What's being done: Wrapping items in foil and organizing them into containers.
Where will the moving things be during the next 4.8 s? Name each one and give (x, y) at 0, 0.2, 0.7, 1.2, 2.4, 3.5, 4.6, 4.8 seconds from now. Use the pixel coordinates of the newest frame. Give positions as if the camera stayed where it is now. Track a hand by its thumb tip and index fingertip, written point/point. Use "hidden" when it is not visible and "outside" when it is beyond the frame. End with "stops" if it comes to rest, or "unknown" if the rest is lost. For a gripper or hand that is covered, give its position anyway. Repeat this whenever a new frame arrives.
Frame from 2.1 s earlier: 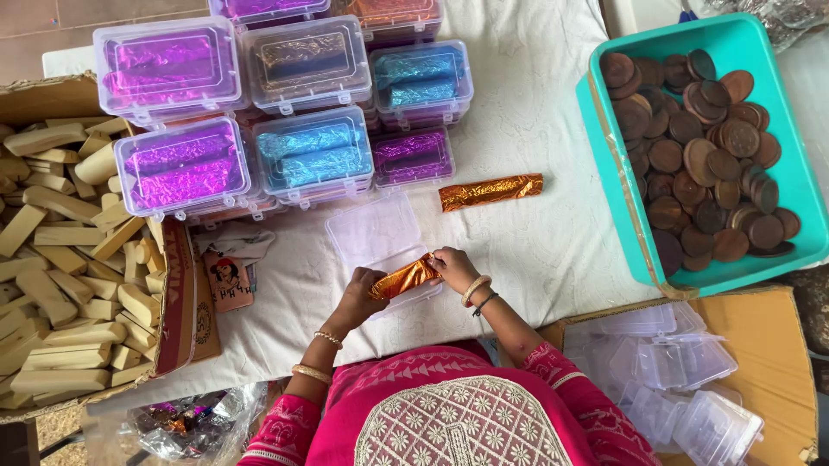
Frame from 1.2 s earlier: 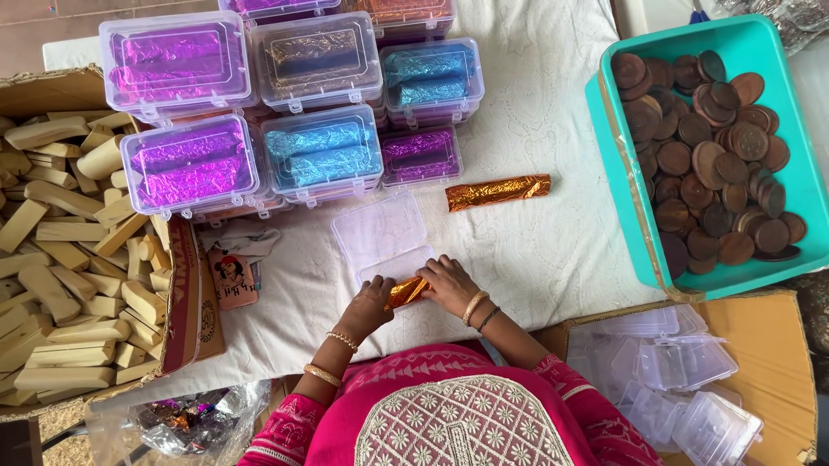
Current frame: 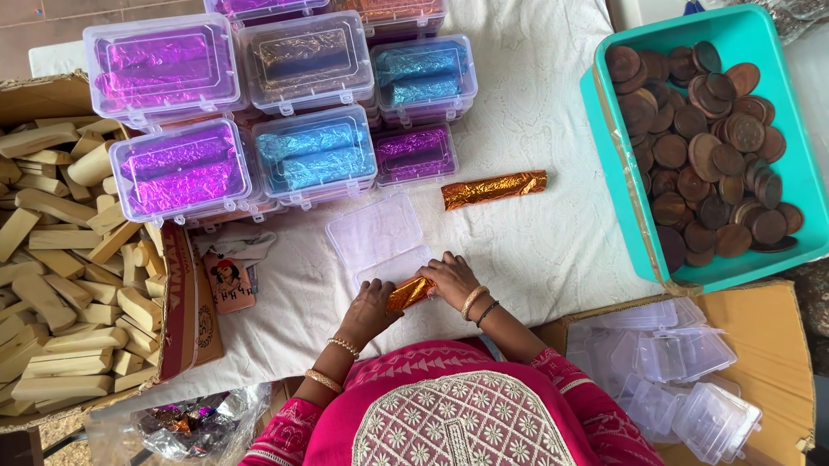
orange foil-wrapped roll: (494, 189) (494, 189) (494, 189) (494, 189) (494, 189) (500, 193) (408, 259) (408, 259)
left hand: (402, 316)/(393, 289) (404, 318)/(388, 293) (401, 307)/(392, 284) (398, 313)/(390, 287) (409, 311)/(396, 271) (466, 206)/(474, 188) (387, 277)/(387, 255) (385, 274)/(389, 259)
right hand: (432, 292)/(422, 275) (434, 291)/(423, 276) (431, 284)/(428, 269) (430, 289)/(424, 271) (439, 293)/(437, 250) (524, 188)/(516, 180) (436, 255)/(430, 241) (436, 254)/(428, 241)

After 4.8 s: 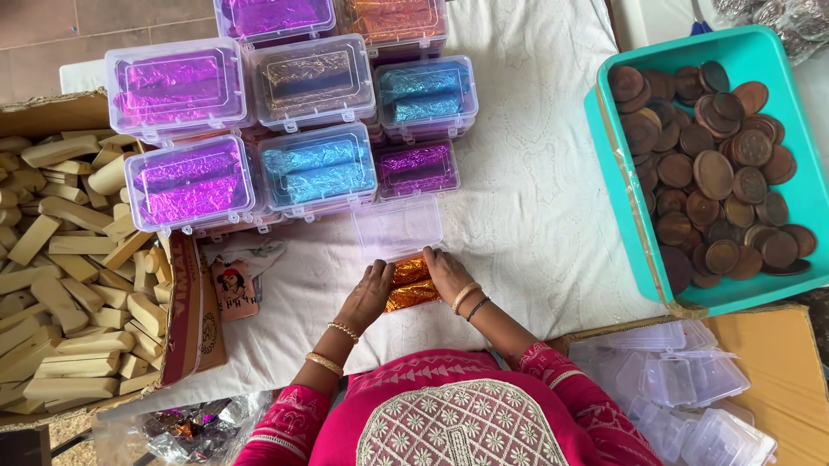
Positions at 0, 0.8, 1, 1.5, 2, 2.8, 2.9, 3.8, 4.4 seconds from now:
left hand: (387, 284)/(391, 270) (381, 286)/(392, 260) (387, 287)/(397, 260) (381, 289)/(399, 265) (378, 285)/(397, 260) (385, 283)/(388, 267) (375, 282)/(381, 267) (375, 270)/(376, 252) (385, 284)/(375, 260)
right hand: (437, 265)/(430, 253) (433, 267)/(419, 253) (433, 268)/(420, 252) (441, 270)/(426, 248) (442, 270)/(429, 246) (443, 270)/(428, 251) (444, 267)/(430, 249) (457, 229)/(451, 220) (450, 288)/(458, 262)

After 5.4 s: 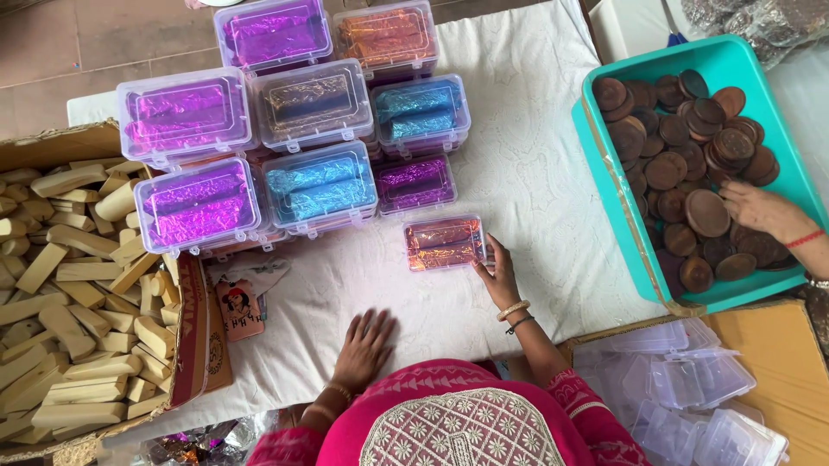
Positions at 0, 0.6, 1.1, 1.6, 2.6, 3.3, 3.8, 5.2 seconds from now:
orange foil-wrapped roll: (446, 256) (445, 258) (448, 236) (410, 195) (406, 206) stops
orange foil-wrapped roll: (443, 234) (443, 235) (447, 211) (407, 173) (400, 184) stops
clear plastic box with hinged lid: (444, 243) (444, 246) (448, 223) (409, 183) (405, 197) stops
white cloth rag: (254, 272) (254, 272) (254, 272) (254, 272) (254, 272) (322, 296) (370, 314) (372, 304)
left hand: (394, 347)/(394, 316) (417, 281)/(407, 257) (418, 267)/(404, 235) (413, 249)/(380, 214) (326, 415)/(328, 385) (257, 291)/(256, 267) (360, 370)/(366, 354) (151, 275)/(152, 269)
right hand: (472, 261)/(488, 233) (473, 259)/(481, 242) (480, 242)/(487, 222) (442, 195)/(450, 177) (466, 312)/(464, 299) (458, 312)/(458, 302) (398, 306)/(388, 296) (404, 320)/(403, 309)

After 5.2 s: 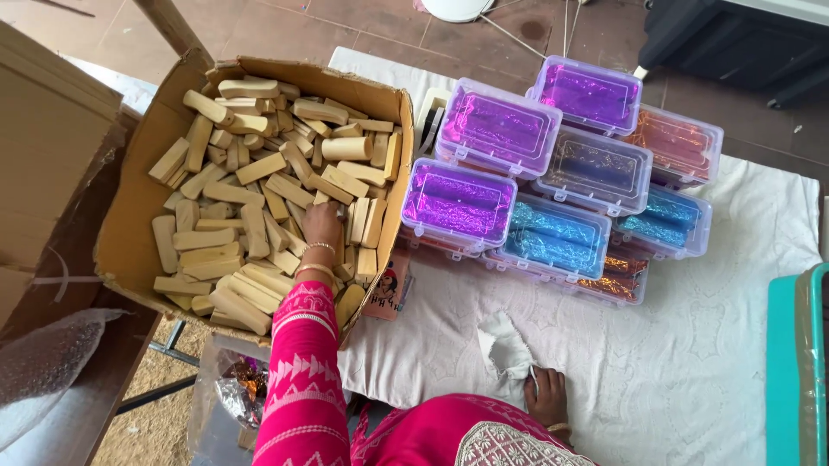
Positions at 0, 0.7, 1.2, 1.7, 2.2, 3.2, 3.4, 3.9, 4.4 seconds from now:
white cloth rag: (506, 347) (506, 347) (506, 347) (506, 347) (506, 347) (511, 345) (560, 376) (552, 372) (569, 370)
pale grooved wooden block: hidden hidden hidden hidden hidden (387, 341) (466, 353) (533, 362) (560, 352)
left hand: (337, 216)/(338, 212) (333, 237)/(324, 223) (333, 237)/(322, 218) (311, 242)/(315, 235) (282, 281)/(255, 257) (380, 337)/(387, 321) (461, 348)/(466, 335) (553, 373)/(558, 355) (580, 368)/(584, 361)
right hand: (530, 379)/(533, 367) (531, 379)/(534, 367) (531, 379)/(535, 367) (532, 377)/(536, 367) (531, 377)/(535, 366) (545, 370)/(544, 362) (592, 373)/(575, 359) (540, 385)/(565, 341) (559, 377)/(564, 352)

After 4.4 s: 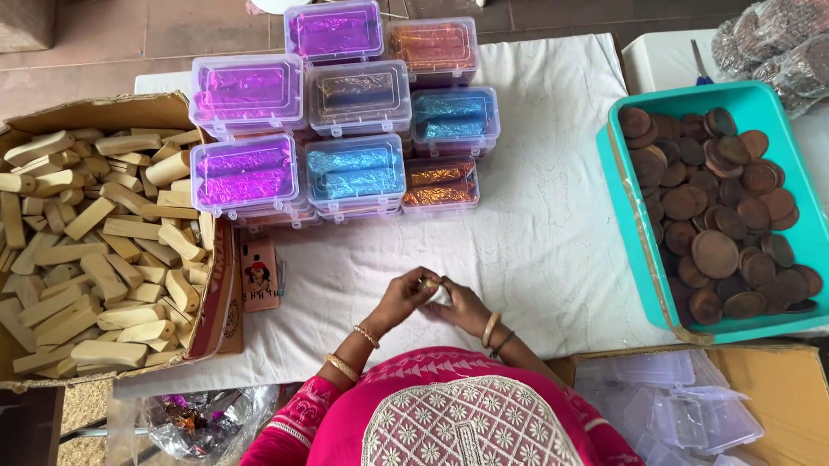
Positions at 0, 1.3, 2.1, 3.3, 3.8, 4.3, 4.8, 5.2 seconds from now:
white cloth rag: (439, 296) (494, 282) (480, 326) (495, 330) (494, 330) (483, 329) (468, 280) (441, 281)
pale grooved wooden block: (426, 283) (433, 287) (408, 261) stops
pale grooved wooden block: hidden hidden hidden hidden hidden hidden (280, 297) (428, 277)
left hand: (435, 290)/(438, 283) (434, 297)/(432, 283) (318, 309)/(323, 292) (208, 322)/(190, 293) (207, 333)/(190, 296) (202, 322)/(187, 300) (257, 278)/(256, 267) (431, 266)/(427, 259)
right hand: (429, 307)/(431, 282) (499, 286)/(494, 290) (490, 327)/(486, 312) (499, 341)/(496, 326) (494, 335)/(494, 324) (485, 335)/(480, 321) (500, 275)/(476, 274) (428, 302)/(439, 255)

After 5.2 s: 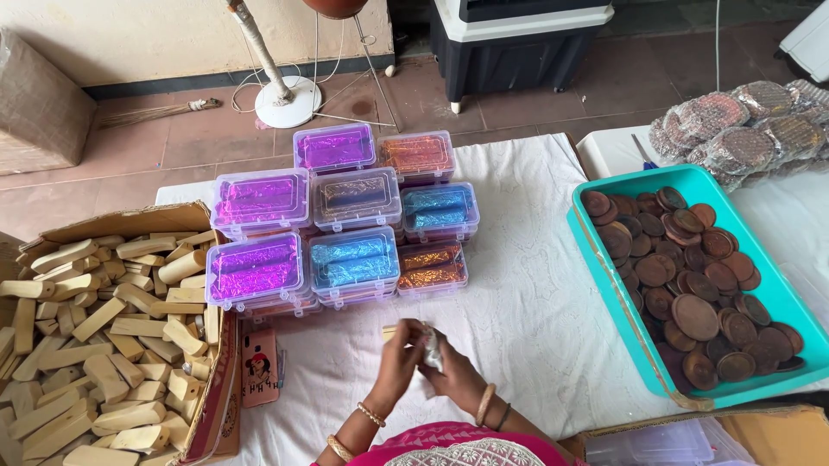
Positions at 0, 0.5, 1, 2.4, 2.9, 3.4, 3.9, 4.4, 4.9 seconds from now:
white cloth rag: (431, 349) (447, 370) (450, 375) (452, 378) (438, 367) (462, 380) (485, 378) (431, 352) (443, 383)
pale grooved wooden block: (420, 347) (432, 364) (432, 367) (436, 380) (425, 364) (438, 379) (414, 353) (416, 360) (424, 378)
left hand: (421, 335)/(417, 329) (439, 365)/(442, 349) (429, 369)/(436, 349) (427, 370)/(431, 363) (429, 366)/(426, 362) (421, 375)/(420, 371) (396, 356)/(393, 354) (409, 359)/(409, 353) (412, 374)/(417, 377)
right hand: (420, 372)/(428, 325) (429, 388)/(438, 378) (428, 386)/(444, 386) (434, 403)/(442, 390) (433, 379)/(440, 353) (440, 395)/(451, 385) (475, 366)/(479, 365) (435, 356)/(436, 336) (448, 398)/(447, 378)

